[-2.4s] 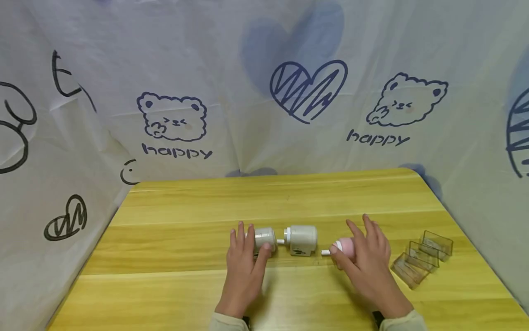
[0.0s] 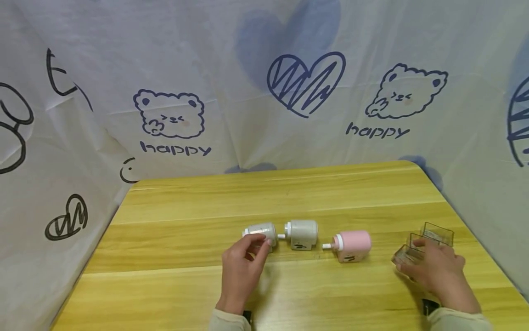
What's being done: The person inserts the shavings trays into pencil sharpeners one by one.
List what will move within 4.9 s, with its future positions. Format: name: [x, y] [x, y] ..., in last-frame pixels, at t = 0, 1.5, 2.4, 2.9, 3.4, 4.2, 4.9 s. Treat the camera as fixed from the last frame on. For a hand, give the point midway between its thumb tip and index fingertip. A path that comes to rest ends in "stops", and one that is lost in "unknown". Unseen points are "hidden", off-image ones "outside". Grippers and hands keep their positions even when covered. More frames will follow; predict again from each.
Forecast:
clear plastic shavings tray: [407, 259] [396, 261] [377, 268] [375, 271] [372, 277] [350, 282] [336, 283]
left hand: [267, 236] [266, 236] [261, 233] stops
right hand: [395, 248] [389, 254] [368, 262] [367, 266] [364, 272] [343, 275] [330, 276]

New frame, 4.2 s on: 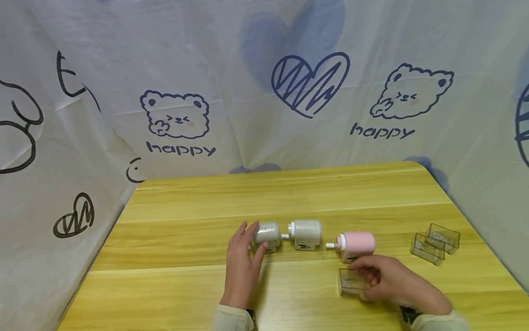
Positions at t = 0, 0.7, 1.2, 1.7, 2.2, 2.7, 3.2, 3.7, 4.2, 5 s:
grey pencil sharpener: [266, 235] [266, 236] [265, 241] [271, 252] [275, 258] [276, 258] [280, 264] stops
clear plastic shavings tray: [354, 282] [339, 283] [339, 282] [339, 281] [338, 280] [332, 278] [326, 279] [318, 277] [311, 274] [302, 273]
left hand: [261, 230] [261, 232] [259, 236] [265, 245] [268, 250] [271, 250] [276, 255] stops
right hand: [347, 275] [333, 276] [332, 275] [332, 274] [331, 273] [325, 271] [320, 272] [312, 269] [306, 267] [299, 265]

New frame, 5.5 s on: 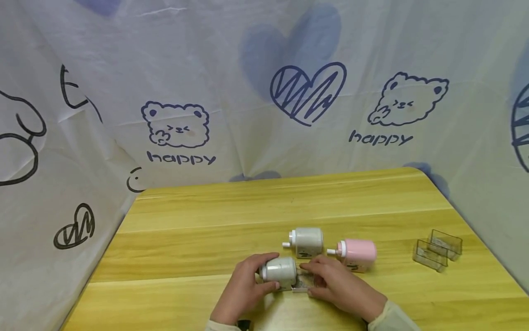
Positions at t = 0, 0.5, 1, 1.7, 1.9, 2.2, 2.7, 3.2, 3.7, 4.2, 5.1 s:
right hand: [299, 272] [299, 273] [300, 270] [299, 269] [297, 268] [296, 268] [296, 268] [294, 267] [292, 267] [291, 267] [286, 267]

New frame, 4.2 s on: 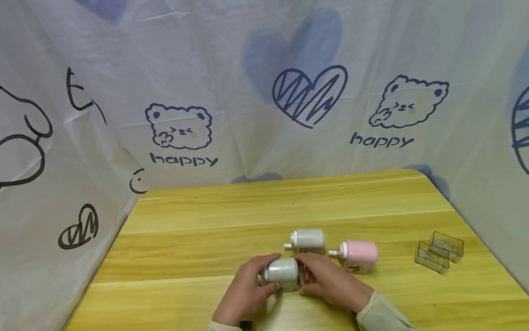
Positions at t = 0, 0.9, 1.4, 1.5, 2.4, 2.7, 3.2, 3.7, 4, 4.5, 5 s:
grey pencil sharpener: [282, 274] [282, 274] [282, 273] [281, 274] [282, 274] [282, 273] [282, 273] [282, 273] [281, 272] [280, 271] [261, 257]
clear plastic shavings tray: [299, 280] [295, 284] [292, 285] [291, 285] [288, 286] [287, 286] [287, 286] [286, 286] [286, 285] hidden hidden
right hand: [293, 268] [288, 268] [287, 269] [286, 269] [286, 268] [286, 269] [285, 267] [285, 267] [284, 267] [290, 266] [336, 260]

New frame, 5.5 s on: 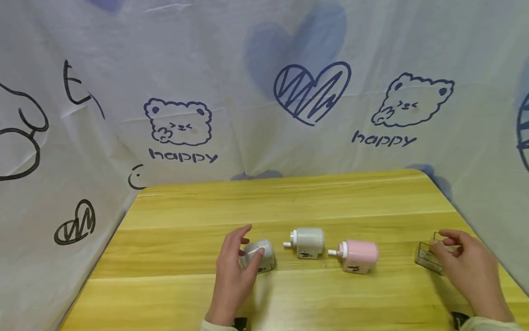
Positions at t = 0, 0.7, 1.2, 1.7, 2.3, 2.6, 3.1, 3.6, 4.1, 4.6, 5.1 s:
clear plastic shavings tray: [430, 257] [433, 258] [433, 256] [431, 257] [429, 256] [427, 256] [419, 260] [411, 259] [409, 247] stops
left hand: [258, 235] [287, 257] stops
right hand: [423, 231] [421, 252] [424, 250] [424, 249] [421, 250] [423, 250] [413, 252] [402, 253] [400, 244] stops

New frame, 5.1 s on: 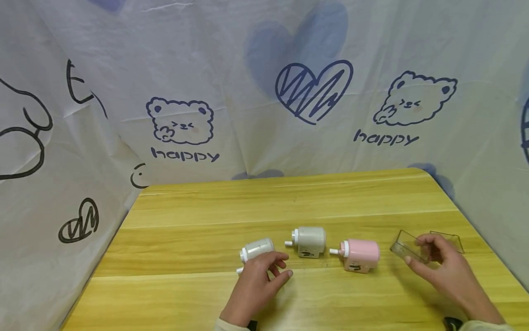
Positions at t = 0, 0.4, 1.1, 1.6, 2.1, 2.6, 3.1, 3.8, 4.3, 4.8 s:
grey pencil sharpener: [310, 242] [310, 242] [310, 242] [310, 242] [310, 242] [310, 242] [312, 241] [306, 266] [304, 273] [303, 273]
clear plastic shavings tray: [408, 246] [395, 254] [371, 268] [340, 290] [339, 289] stops
left hand: [288, 260] [288, 260] [289, 261] [292, 261] [295, 248] [306, 228] [305, 232] [300, 256] [297, 263] [298, 264]
right hand: [400, 244] [386, 250] [368, 263] [339, 282] [333, 283] [334, 282] unknown

